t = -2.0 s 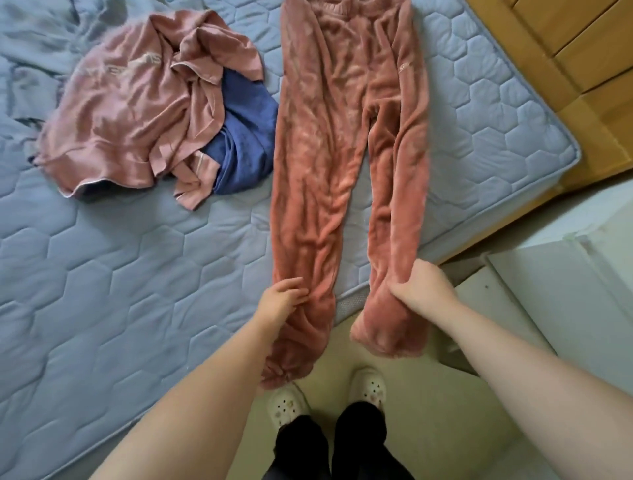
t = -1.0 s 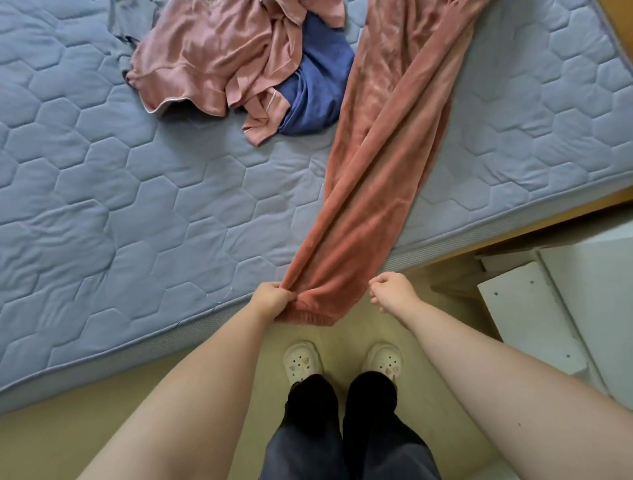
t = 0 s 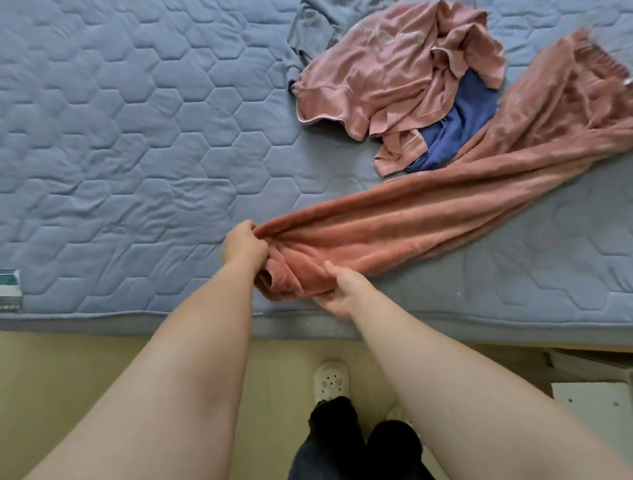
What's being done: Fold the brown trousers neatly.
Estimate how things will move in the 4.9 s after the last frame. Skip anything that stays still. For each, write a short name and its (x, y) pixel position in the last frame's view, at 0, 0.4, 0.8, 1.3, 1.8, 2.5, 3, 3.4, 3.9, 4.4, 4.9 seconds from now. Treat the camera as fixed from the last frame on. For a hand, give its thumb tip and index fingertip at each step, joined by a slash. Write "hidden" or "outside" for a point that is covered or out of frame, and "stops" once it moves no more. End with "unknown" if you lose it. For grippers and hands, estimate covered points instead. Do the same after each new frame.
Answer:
brown fleece trousers: (460, 193) (444, 189) (455, 189) (469, 179) (479, 224) (483, 210) (479, 215) (494, 213) (518, 215) (513, 206) (535, 214)
left hand: (262, 241)/(261, 236) (300, 252)/(305, 219) (423, 233)/(433, 211) (478, 200)/(502, 163) (533, 264)/(521, 241) (545, 213)/(545, 215) (567, 215)/(565, 213) (579, 208)/(569, 210) (542, 152)/(535, 126) (602, 224)/(610, 195) (623, 212)/(617, 217)
right hand: (321, 261)/(314, 267) (363, 247)/(368, 256) (501, 214)/(504, 224) (558, 138)/(557, 139) (621, 239)/(621, 259) outside outside outside outside outside outside

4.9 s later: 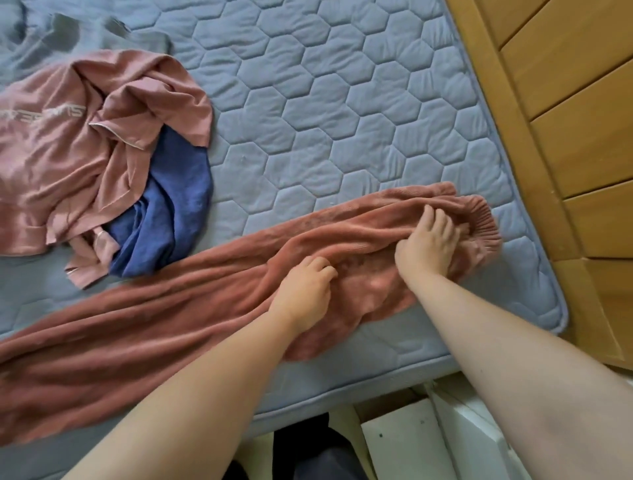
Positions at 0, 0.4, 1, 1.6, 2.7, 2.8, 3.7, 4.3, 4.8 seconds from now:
brown fleece trousers: (252, 297) (245, 304) (222, 307) (207, 311) (134, 337) (133, 336) (259, 296) (228, 317) (254, 302)
left hand: (325, 281)/(334, 278) (207, 296)/(200, 273) (132, 279)/(136, 268) outside outside outside (116, 337)/(101, 338) (96, 340)/(99, 339) (121, 345)/(107, 339)
right hand: (413, 243)/(429, 212) (271, 267)/(262, 255) (263, 237)/(268, 227) (111, 337)/(104, 303) (62, 362)/(65, 323) (74, 359)/(67, 322) (176, 317)/(219, 299) (86, 370)/(76, 362) (195, 307)/(210, 310)

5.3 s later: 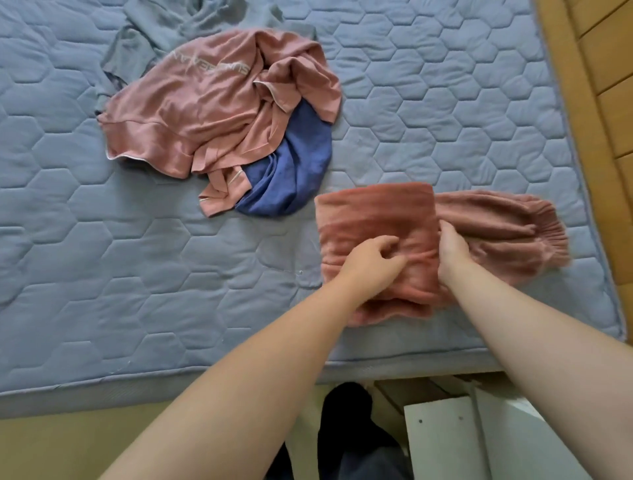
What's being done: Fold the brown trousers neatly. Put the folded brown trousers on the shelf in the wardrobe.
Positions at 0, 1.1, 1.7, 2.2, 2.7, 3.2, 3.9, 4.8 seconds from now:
brown fleece trousers: (420, 247) (439, 249) (442, 246) (469, 241) (464, 253) (512, 244) hidden hidden
left hand: (406, 259)/(395, 234) (362, 253)/(351, 253) (427, 237)/(397, 210) (466, 256)/(485, 245) (455, 242)/(436, 240) (488, 211)/(457, 202) unknown
right hand: (436, 218)/(418, 227) (397, 257)/(400, 238) (453, 239)/(445, 240) (483, 242)/(482, 242) (493, 244)/(483, 255) (546, 250)/(541, 257) unknown

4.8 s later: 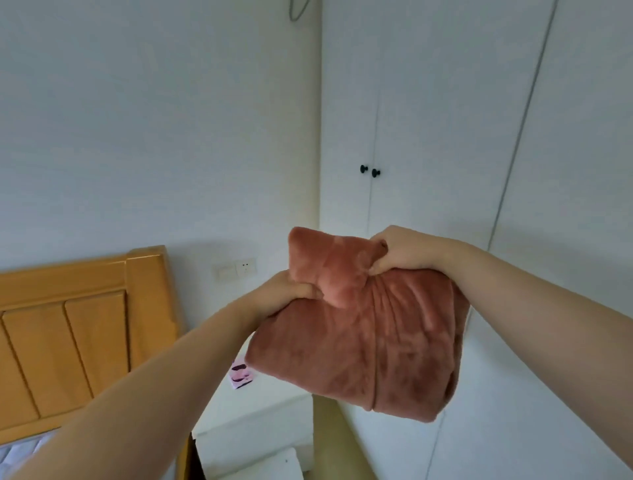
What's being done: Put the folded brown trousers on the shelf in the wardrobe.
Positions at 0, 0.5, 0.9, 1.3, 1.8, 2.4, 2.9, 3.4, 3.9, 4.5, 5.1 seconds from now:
brown fleece trousers: (361, 327) (439, 297) (509, 294) (513, 366) outside hidden hidden hidden hidden hidden hidden
left hand: (324, 299)/(329, 284) (383, 242)/(387, 253) (438, 233)/(446, 241) (501, 286)/(559, 268) (632, 284)/outside unknown
right hand: (364, 276)/(362, 267) (523, 202)/(524, 237) outside (596, 308)/(602, 223) outside unknown

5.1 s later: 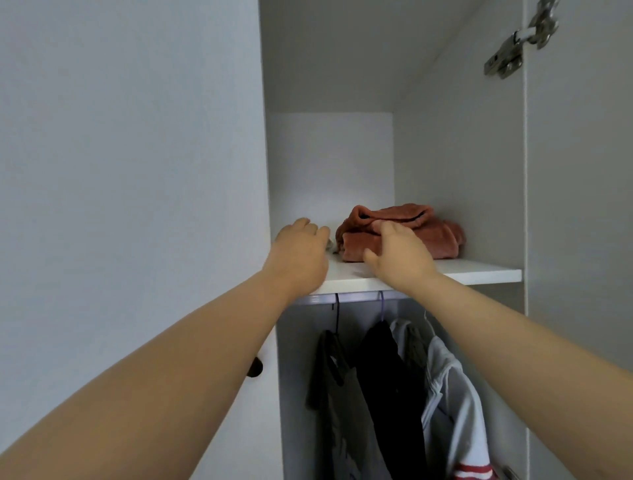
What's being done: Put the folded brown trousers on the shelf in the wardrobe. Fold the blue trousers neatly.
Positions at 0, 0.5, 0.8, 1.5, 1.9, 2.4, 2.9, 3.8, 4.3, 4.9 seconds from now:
left hand: (321, 252)/(323, 235) (189, 259)/(179, 201) outside unknown
right hand: (366, 249)/(375, 226) (236, 253)/(227, 217) (28, 367)/(15, 314) unknown

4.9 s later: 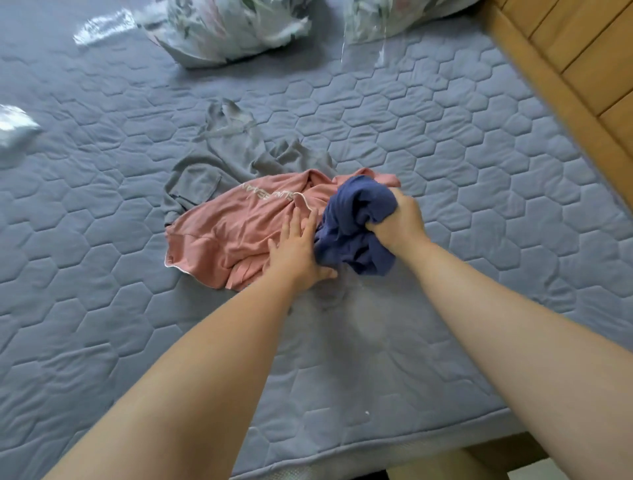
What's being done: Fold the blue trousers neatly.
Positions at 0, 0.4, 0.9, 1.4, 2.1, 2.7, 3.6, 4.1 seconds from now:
blue trousers: (356, 226) (469, 128) (430, 282) (420, 274) (445, 287) (437, 298) (441, 303) (484, 308)
left hand: (340, 271)/(314, 205) (428, 184)/(411, 166) (398, 281)/(382, 242) (368, 308)/(358, 261) (357, 324)/(343, 320) (324, 361)/(323, 355) (365, 358)/(355, 328) (424, 272)/(426, 282)
right hand: (367, 209)/(367, 205) (520, 31)/(496, 50) (478, 255)/(514, 239) (415, 325)/(435, 282) (480, 350)/(482, 321) (365, 357)/(360, 344) (390, 308)/(399, 324) (501, 246)/(488, 259)

